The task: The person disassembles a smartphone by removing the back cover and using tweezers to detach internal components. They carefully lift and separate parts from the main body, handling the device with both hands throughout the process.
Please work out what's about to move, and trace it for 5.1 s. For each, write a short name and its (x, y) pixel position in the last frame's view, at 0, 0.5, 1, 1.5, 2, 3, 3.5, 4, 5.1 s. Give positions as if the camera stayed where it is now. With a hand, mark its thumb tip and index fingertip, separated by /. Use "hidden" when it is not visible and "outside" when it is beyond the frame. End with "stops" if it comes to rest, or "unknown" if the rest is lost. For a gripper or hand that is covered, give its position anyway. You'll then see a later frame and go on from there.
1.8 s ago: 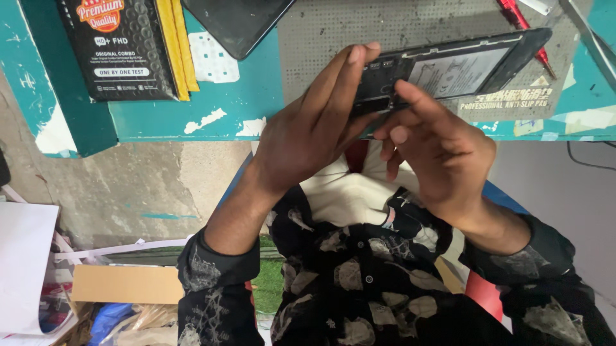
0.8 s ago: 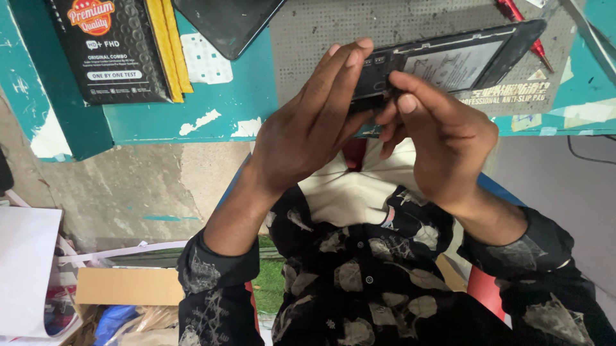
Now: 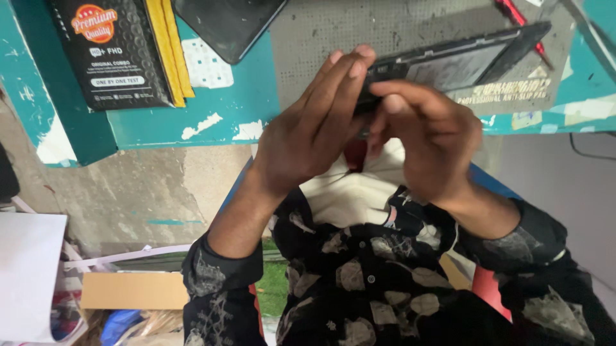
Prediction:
black smartphone with exposed battery: (441, 67) (444, 70) (447, 69) (450, 74) (430, 56) (437, 51) (441, 45) (440, 46) (451, 40)
metal tweezers: (591, 33) (591, 33) (591, 33) (591, 33) (575, 17) (520, 68) (527, 71) (527, 47) (530, 78)
left hand: (366, 105)/(361, 59) (364, 106)/(362, 70) (350, 106)/(369, 79) (363, 110)/(371, 78) (362, 114)/(352, 40) (371, 115)/(359, 47) (369, 115)/(360, 54) (368, 113)/(367, 58) (364, 99)/(376, 62)
right hand: (396, 102)/(381, 93) (410, 102)/(403, 84) (420, 97)/(404, 91) (386, 116)/(378, 111) (584, 60)/(597, 44) (466, 61)/(568, 49) (471, 51)/(580, 40) (481, 46)/(559, 41) (460, 60)/(513, 63)

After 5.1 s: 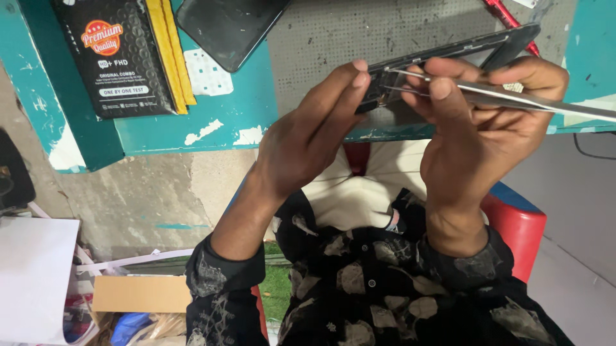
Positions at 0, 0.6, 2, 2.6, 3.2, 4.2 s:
black smartphone with exposed battery: (435, 58) (446, 62) (406, 80) (404, 92) (401, 102) (395, 97)
metal tweezers: (505, 96) (487, 93) (414, 66) hidden hidden (457, 63)
left hand: (356, 113)/(362, 81) (352, 110)/(366, 83) (365, 139)/(350, 72) (361, 141)/(353, 83) (362, 156)/(347, 86) (365, 149)/(332, 90)
right hand: (446, 75)/(496, 77) (445, 78)/(460, 79) (469, 52)/(441, 44) (485, 61)/(454, 62) (484, 55)/(459, 65) (504, 46)/(473, 56)

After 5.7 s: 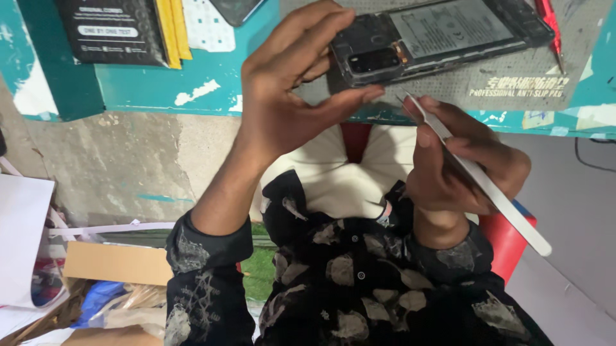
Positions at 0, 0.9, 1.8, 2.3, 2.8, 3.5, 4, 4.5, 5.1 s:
black smartphone with exposed battery: (439, 36) (429, 28) (427, 17) (428, 21) (440, 4) (428, 21) stops
metal tweezers: (478, 175) (476, 160) (446, 141) (448, 139) (411, 130) (463, 125) (454, 136) (466, 131) (461, 145)
left hand: (375, 93)/(351, 22) (372, 90)/(345, 20) (363, 71)/(337, 4) (364, 70)/(337, 8) (353, 52)/(337, 7) (360, 67)/(338, 5) (358, 70)/(334, 3) (359, 69)/(336, 1) (364, 61)/(337, 4)
right hand: (431, 126)/(465, 134) (425, 107)/(465, 119) (403, 91)/(425, 102) (402, 89)/(434, 105) (382, 86)/(409, 98) (403, 76)/(446, 87) (399, 81)/(443, 97) (393, 71)/(437, 86) (383, 66)/(419, 90)

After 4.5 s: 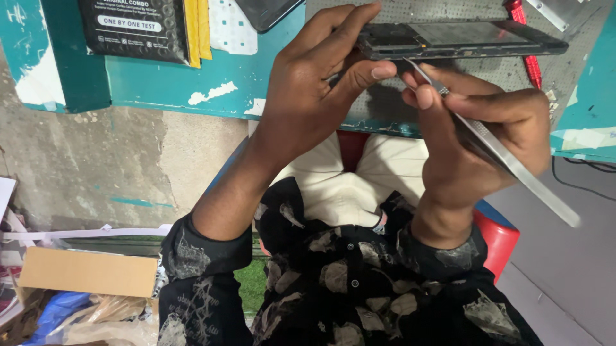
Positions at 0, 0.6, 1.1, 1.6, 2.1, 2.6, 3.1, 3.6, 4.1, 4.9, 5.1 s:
black smartphone with exposed battery: (460, 38) (461, 39) (465, 35) (473, 26) (428, 29) (433, 29) (433, 29) (432, 28) (428, 50) stops
metal tweezers: (493, 143) (489, 156) (431, 161) (444, 152) (533, 149) (499, 129) (486, 126) (487, 117) (451, 131) (479, 113) (452, 120)
left hand: (389, 78)/(371, 12) (394, 71)/(371, 15) (394, 75)/(372, 28) (390, 54)/(378, 19) (363, 54)/outside (379, 65)/outside (375, 61)/outside (374, 61)/outside (369, 56)/outside (371, 52)/outside (368, 53)/outside
right hand: (426, 83)/(466, 100) (419, 78)/(453, 103) (401, 89)/(422, 101) (407, 83)/(433, 96) (474, 106)/(509, 111) (435, 92)/(467, 80) (446, 93)/(460, 79) (442, 85)/(458, 69) (416, 92)/(431, 78) (434, 74)/(439, 64) (421, 93)/(424, 85)

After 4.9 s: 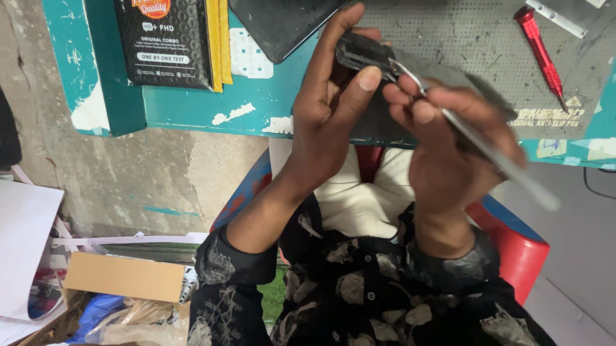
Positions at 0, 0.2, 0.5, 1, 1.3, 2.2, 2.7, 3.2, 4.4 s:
black smartphone with exposed battery: (428, 74) (427, 75) (426, 81) (426, 77) (421, 79) (409, 86) (405, 85) (373, 76) (407, 78)
metal tweezers: (474, 136) (451, 141) (453, 143) (462, 144) (447, 151) (451, 187) (453, 177) (463, 111) (371, 175)
left hand: (371, 78)/(350, 22) (368, 79)/(349, 22) (374, 87)/(348, 22) (386, 94)/(345, 17) (384, 96)/(348, 20) (397, 110)/(326, 24) (387, 105)/(320, 31) (387, 106)/(330, 36) (385, 95)/(347, 39)
right hand: (429, 99)/(435, 89) (420, 114)/(423, 108) (429, 113)/(433, 107) (435, 111)/(448, 97) (429, 115)/(444, 103) (405, 139)/(429, 123) (393, 117)/(417, 104) (400, 97)/(414, 82) (347, 116)/(357, 114)

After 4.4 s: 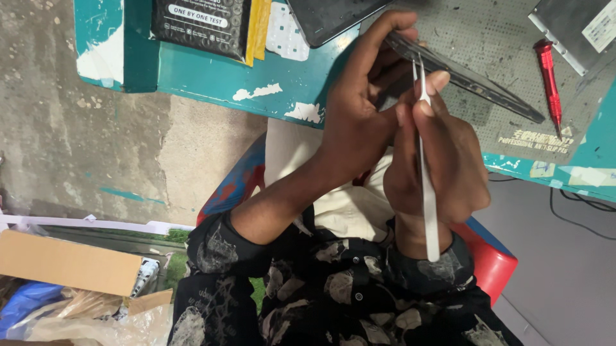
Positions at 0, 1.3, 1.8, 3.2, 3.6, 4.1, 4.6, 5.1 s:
black smartphone with exposed battery: (462, 77) (462, 72) (414, 53) (473, 102) (478, 108) (513, 117) (515, 121) (517, 124)
metal tweezers: (426, 161) (485, 145) (521, 107) (494, 219) (508, 211) (537, 198) (569, 185) (538, 226)
left hand: (437, 90)/(409, 31) (426, 82)/(401, 31) (425, 89)/(402, 27) (466, 158)/(431, 37) (484, 162)/(460, 70) (524, 155)/(503, 74) (533, 146)/(515, 78) (521, 163)/(511, 97)
right hand: (409, 103)/(425, 100) (431, 81)/(445, 74) (454, 70)/(465, 59) (472, 199)/(497, 188) (500, 207)/(518, 199) (543, 196)/(551, 184) (550, 177)/(554, 165) (539, 211)/(554, 201)

